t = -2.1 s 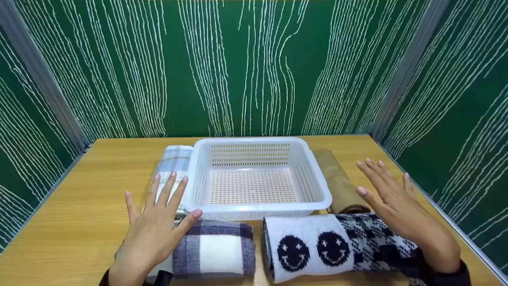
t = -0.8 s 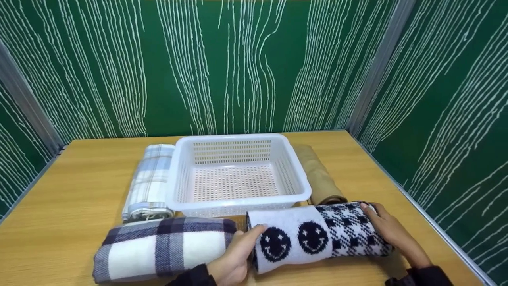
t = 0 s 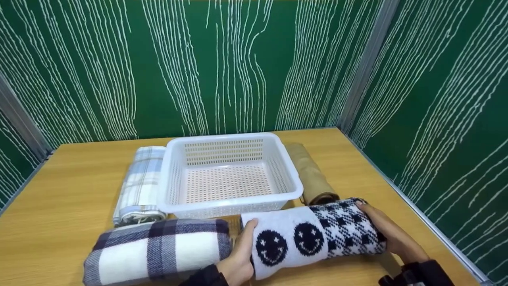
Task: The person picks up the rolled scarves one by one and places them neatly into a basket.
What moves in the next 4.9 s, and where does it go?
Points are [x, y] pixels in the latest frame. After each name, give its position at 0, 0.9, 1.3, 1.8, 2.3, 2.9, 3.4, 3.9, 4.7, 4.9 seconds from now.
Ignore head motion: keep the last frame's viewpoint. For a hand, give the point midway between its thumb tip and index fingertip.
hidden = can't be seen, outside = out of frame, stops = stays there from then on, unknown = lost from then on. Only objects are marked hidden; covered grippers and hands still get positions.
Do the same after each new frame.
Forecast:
black and white smiley houndstooth scarf: [316, 235] [286, 213] [244, 167] [234, 140] [228, 148] [228, 153] [229, 156] [229, 157] [228, 164] [228, 165]
right hand: [368, 202] [362, 178] [322, 142] [301, 116] [288, 128] [284, 131] [283, 136] [282, 136] [280, 144] [282, 144]

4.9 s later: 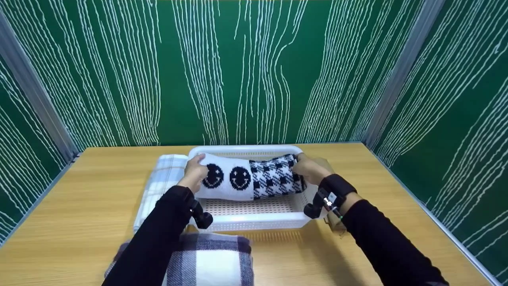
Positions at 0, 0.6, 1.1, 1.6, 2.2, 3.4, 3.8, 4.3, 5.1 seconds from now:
black and white smiley houndstooth scarf: [249, 178] [249, 178] [249, 167] stops
purple and white plaid scarf: [186, 261] [186, 261] [186, 261] [186, 261] [181, 267] [193, 272] [215, 260] [249, 188] [255, 186]
left hand: [213, 162] [209, 157] [182, 178] unknown
right hand: [306, 159] [309, 157] [314, 165] [296, 223] [269, 270] [264, 246] [292, 229] [319, 171] [313, 173]

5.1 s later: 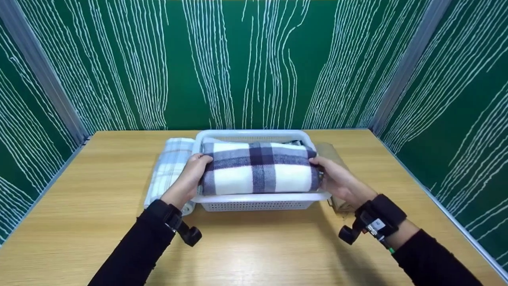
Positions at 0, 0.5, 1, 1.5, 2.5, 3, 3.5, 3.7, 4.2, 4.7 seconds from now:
purple and white plaid scarf: [260, 168] [260, 172] [259, 175] stops
light blue and white plaid scarf: [169, 175] [169, 175] [169, 175] [169, 175] [169, 175] [169, 175] [173, 177] [174, 176] [174, 176] [171, 185]
left hand: [220, 154] [218, 155] [226, 162] [228, 166] [227, 169] [195, 150] [183, 175] [186, 175] [183, 178] [180, 189]
right hand: [318, 157] [317, 157] [310, 164] [310, 167] [311, 173] [325, 158] [335, 156] [329, 160] stops

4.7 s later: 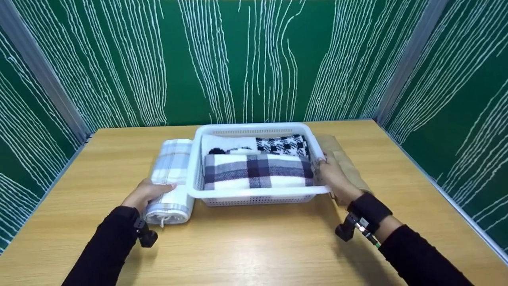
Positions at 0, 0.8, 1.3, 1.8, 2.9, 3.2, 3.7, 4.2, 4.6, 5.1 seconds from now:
light blue and white plaid scarf: [171, 181] [157, 221] [153, 232] [149, 244] [193, 248] [215, 247] [250, 245] [265, 245] stops
left hand: [181, 185] [163, 225] [157, 234] [147, 245] [194, 245] [214, 244] [246, 238] [257, 233] [214, 233] [238, 231]
right hand: [331, 152] [332, 152] [330, 153] [330, 154] [332, 152] [330, 153] [330, 154] [330, 154] [340, 196] [316, 221]

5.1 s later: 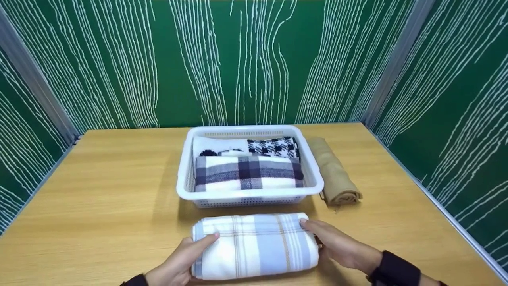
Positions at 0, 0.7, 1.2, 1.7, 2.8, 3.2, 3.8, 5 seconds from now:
light blue and white plaid scarf: [256, 246] [259, 251] [262, 192] [260, 127] [250, 135] stops
left hand: [229, 232] [225, 233] [212, 176] [215, 115] [216, 124] [217, 128] [193, 145] [197, 166]
right hand: [306, 222] [307, 221] [329, 168] [322, 112] [297, 122] [296, 128] [338, 124] [336, 172]

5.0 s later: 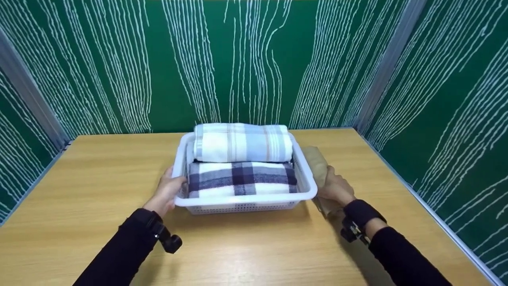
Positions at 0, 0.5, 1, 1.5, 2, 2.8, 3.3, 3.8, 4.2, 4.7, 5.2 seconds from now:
tan scarf: [325, 181] [330, 194] [340, 210] [348, 225] [336, 242] [263, 248] [250, 249] [255, 247] [255, 248] [252, 256] [252, 230]
right hand: [329, 176] [339, 193] [349, 207] [361, 225] [349, 243] [278, 247] [283, 235] [312, 223] [297, 230] [296, 241] [301, 214]

